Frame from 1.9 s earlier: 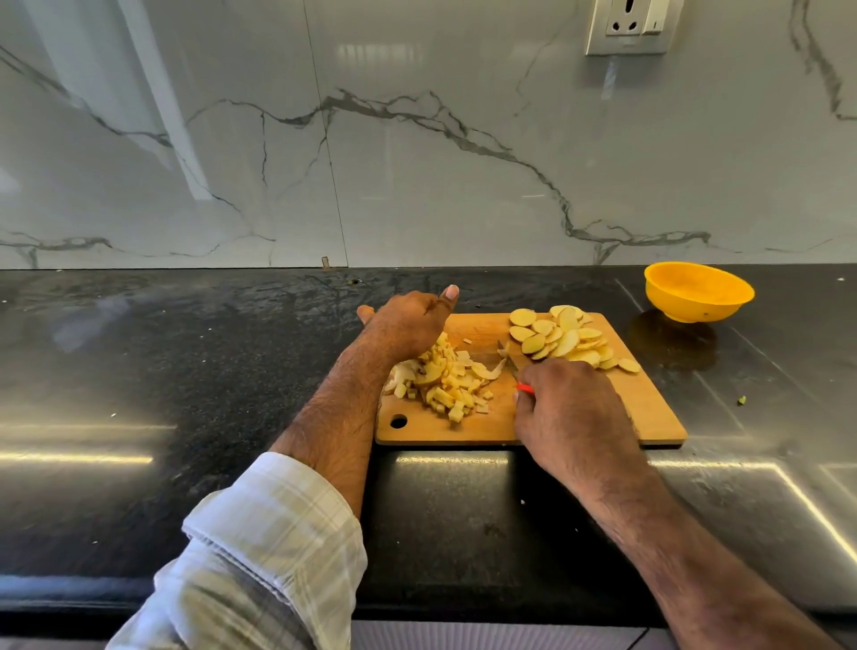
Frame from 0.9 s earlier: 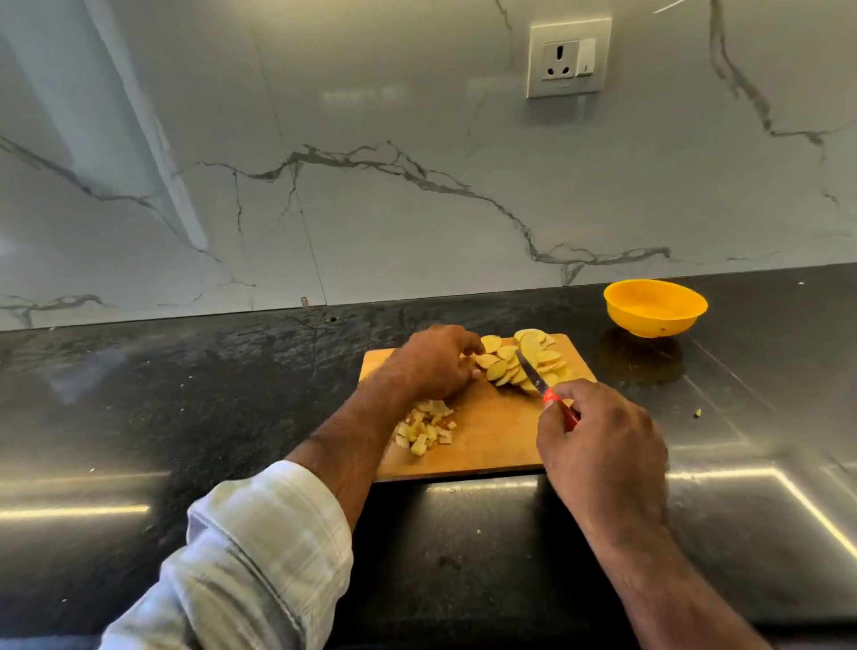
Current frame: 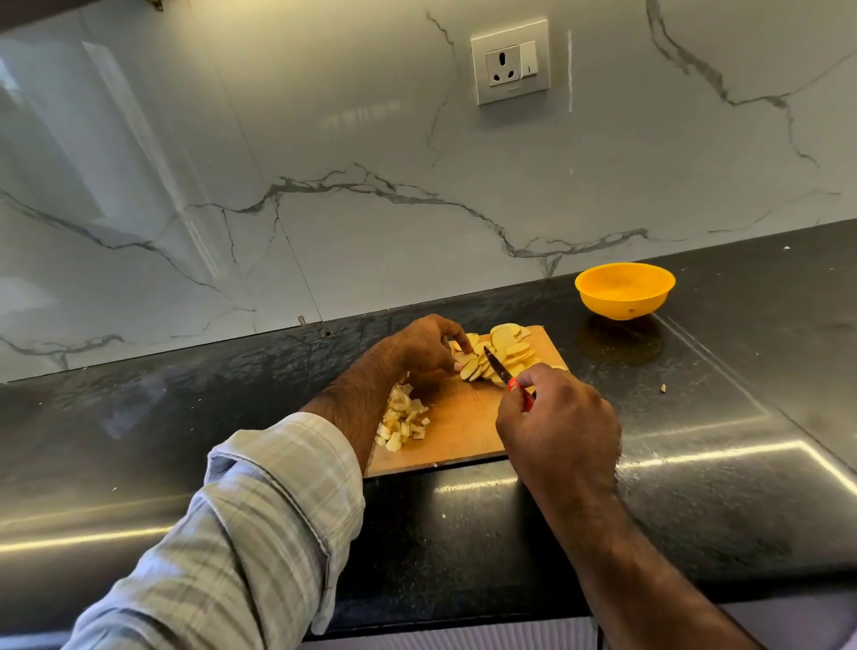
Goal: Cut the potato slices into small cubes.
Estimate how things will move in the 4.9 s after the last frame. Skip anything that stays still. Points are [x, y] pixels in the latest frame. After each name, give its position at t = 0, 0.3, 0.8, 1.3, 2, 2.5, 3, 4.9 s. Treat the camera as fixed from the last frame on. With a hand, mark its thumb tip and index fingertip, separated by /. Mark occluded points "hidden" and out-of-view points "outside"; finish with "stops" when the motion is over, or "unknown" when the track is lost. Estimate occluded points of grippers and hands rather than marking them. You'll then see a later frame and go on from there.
small knife with red handle: [509, 379] [500, 369] [475, 404] [462, 400] [439, 395] [427, 391] [434, 398] [403, 385]
small potato slice: [461, 360] [459, 359] [426, 367] [435, 381] [434, 383] [435, 384] [432, 379] [432, 376]
left hand: [458, 366]/[467, 352] [457, 369]/[460, 349] [420, 358]/[426, 353] [429, 373]/[425, 370] [433, 384]/[430, 374] [430, 389]/[432, 380] [428, 388]/[427, 381] [421, 380]/[418, 379]
right hand: [513, 379]/[518, 378] [517, 378]/[519, 377] [478, 402]/[481, 400] [460, 428]/[472, 414] [440, 435]/[451, 421] [436, 437]/[442, 426] [434, 434]/[447, 422] [414, 434]/[420, 421]

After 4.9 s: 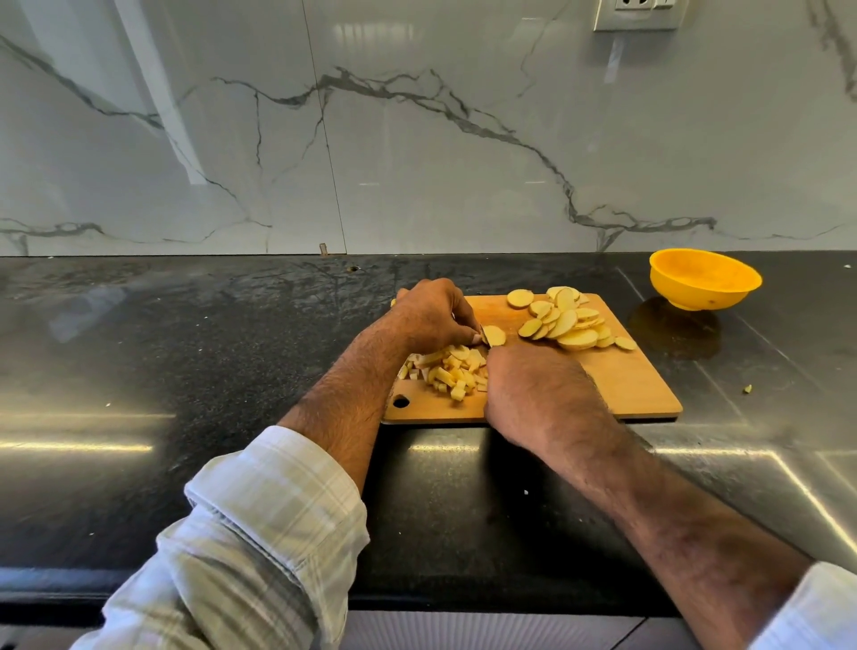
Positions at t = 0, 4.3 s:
small knife with red handle: [485, 340] [504, 356]
left hand: [478, 337]/[475, 336] [450, 304]/[463, 303]
right hand: [494, 397]/[497, 383] [512, 386]/[523, 373]

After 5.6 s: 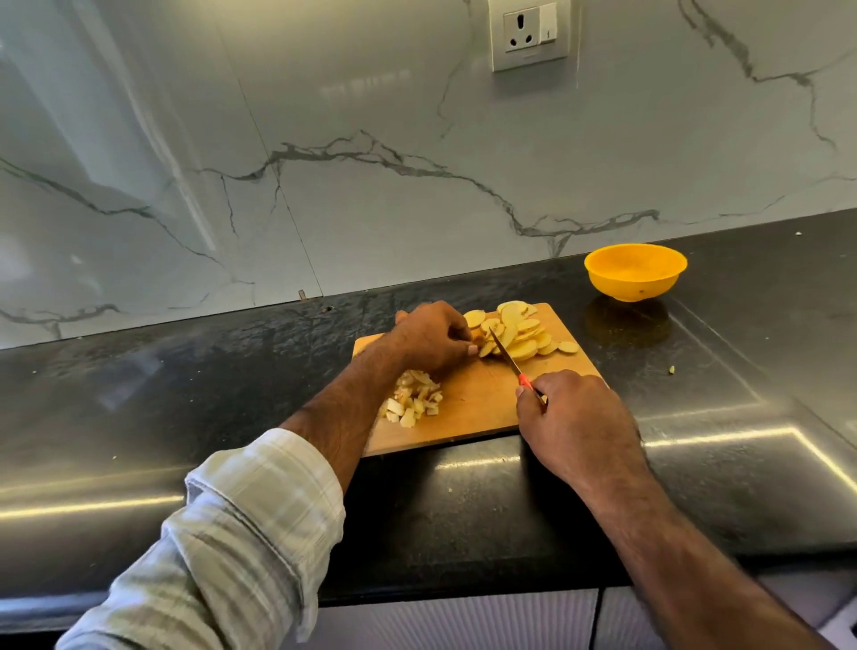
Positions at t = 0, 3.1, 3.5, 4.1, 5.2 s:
small knife with red handle: [517, 371] hidden hidden [463, 405] [484, 389]
oval potato slice: [479, 343] [432, 375] [428, 373] [431, 375] [449, 374]
left hand: [477, 345]/[471, 345] [443, 375]/[441, 370] [440, 371]/[438, 367] [440, 371]/[439, 368] [459, 370]/[455, 366]

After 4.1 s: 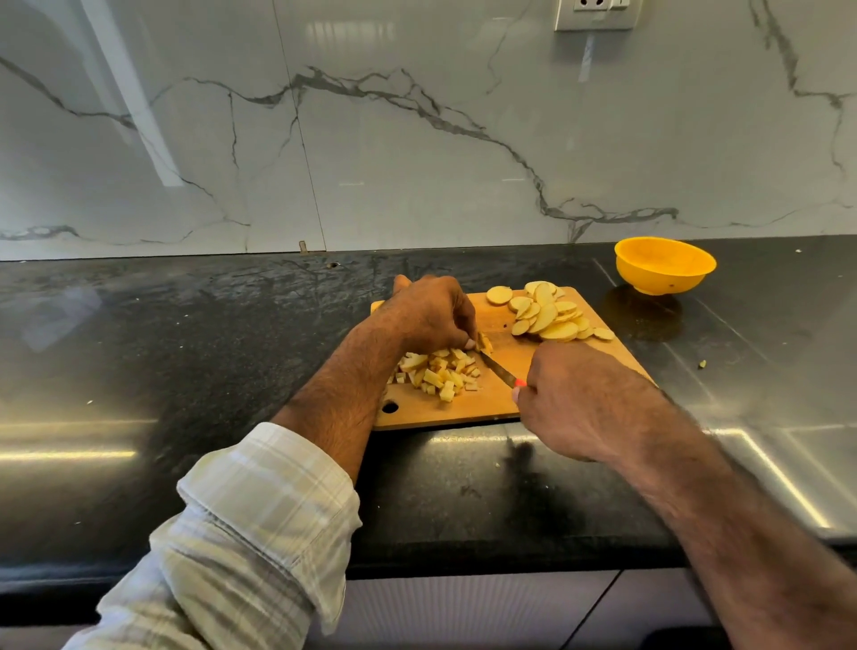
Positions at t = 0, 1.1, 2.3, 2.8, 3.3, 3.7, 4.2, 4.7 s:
small knife with red handle: [508, 378] [530, 364] [501, 363] [505, 359] [493, 357] [499, 363] [519, 369] [517, 362]
left hand: [473, 341]/[472, 339] [493, 342]/[489, 338] [483, 339]/[481, 334] [470, 343]/[480, 333] [472, 339]/[477, 329] [460, 308]/[468, 301] [470, 349]/[469, 344] [477, 330]/[471, 332]
right hand: [525, 382]/[550, 394] [534, 377]/[553, 387] [505, 388]/[515, 373] [515, 381]/[531, 391] [497, 376]/[511, 374] [494, 386]/[513, 380] [520, 382]/[551, 396] [513, 381]/[536, 389]

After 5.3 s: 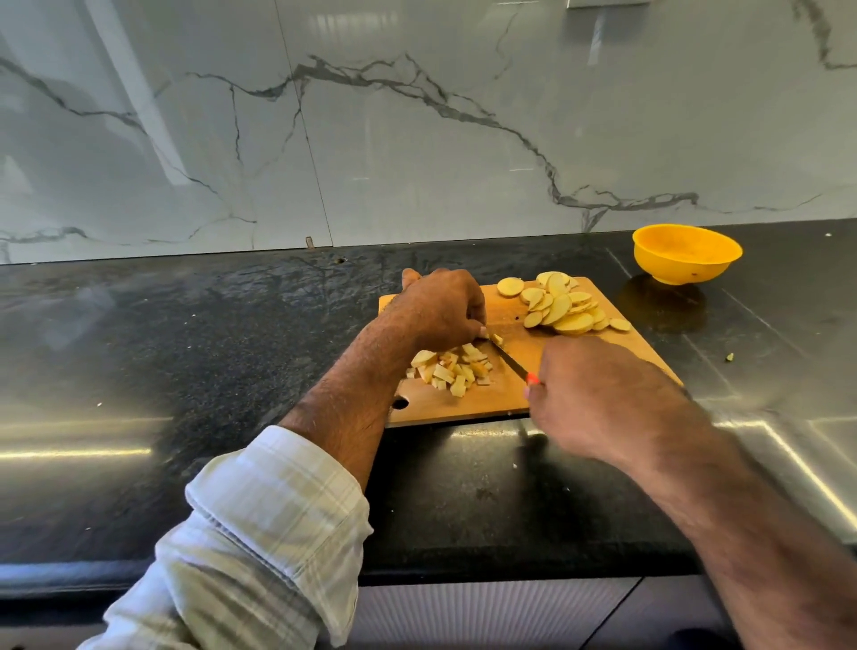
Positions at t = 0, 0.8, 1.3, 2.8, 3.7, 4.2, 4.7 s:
small knife with red handle: [520, 370] [542, 352] [502, 346] [562, 347] [529, 336] [533, 350] [523, 340]
round potato slice: [510, 287] [510, 287] [510, 287] [492, 325] [501, 331] stops
left hand: [483, 325]/[476, 326] [463, 292]/[474, 292] [454, 278]/[459, 279] [490, 312]/[490, 307] [496, 335]/[497, 318] stops
right hand: [520, 396]/[542, 387] [539, 364]/[558, 375] [505, 353]/[526, 364] [562, 355]/[570, 366] [525, 359]/[542, 361] [540, 374]/[556, 378] [528, 397]/[533, 382]

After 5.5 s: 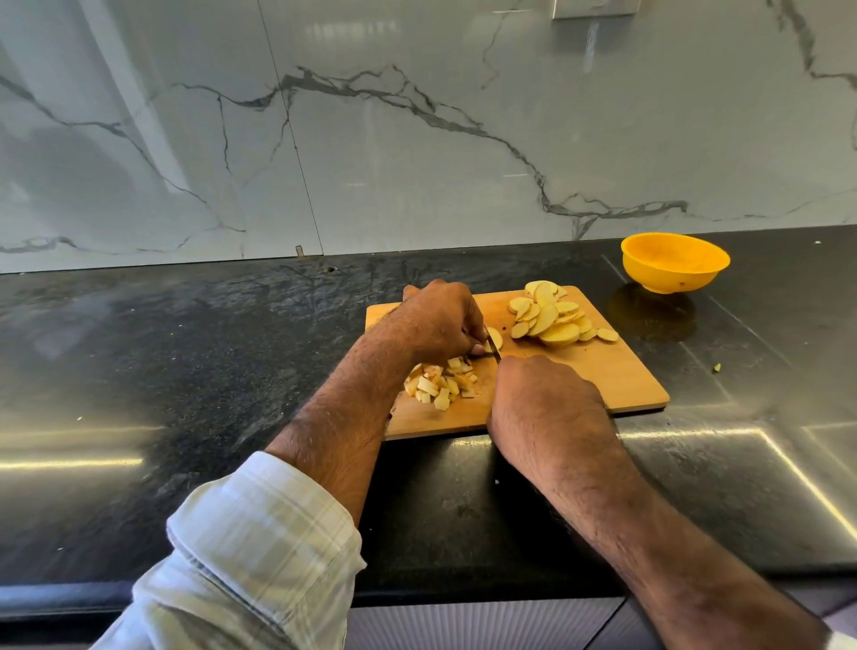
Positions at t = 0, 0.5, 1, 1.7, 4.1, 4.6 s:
small knife with red handle: [494, 348] [488, 334] [470, 343] [541, 371] hidden hidden
left hand: [482, 345]/[482, 338] [479, 346]/[474, 338] [471, 346]/[472, 341] [494, 346]/[487, 323] [468, 343]/[464, 337] [464, 339]/[463, 334]
right hand: [504, 420]/[503, 385] [494, 392]/[501, 371] [473, 378]/[481, 387] [541, 392]/[565, 401] unknown

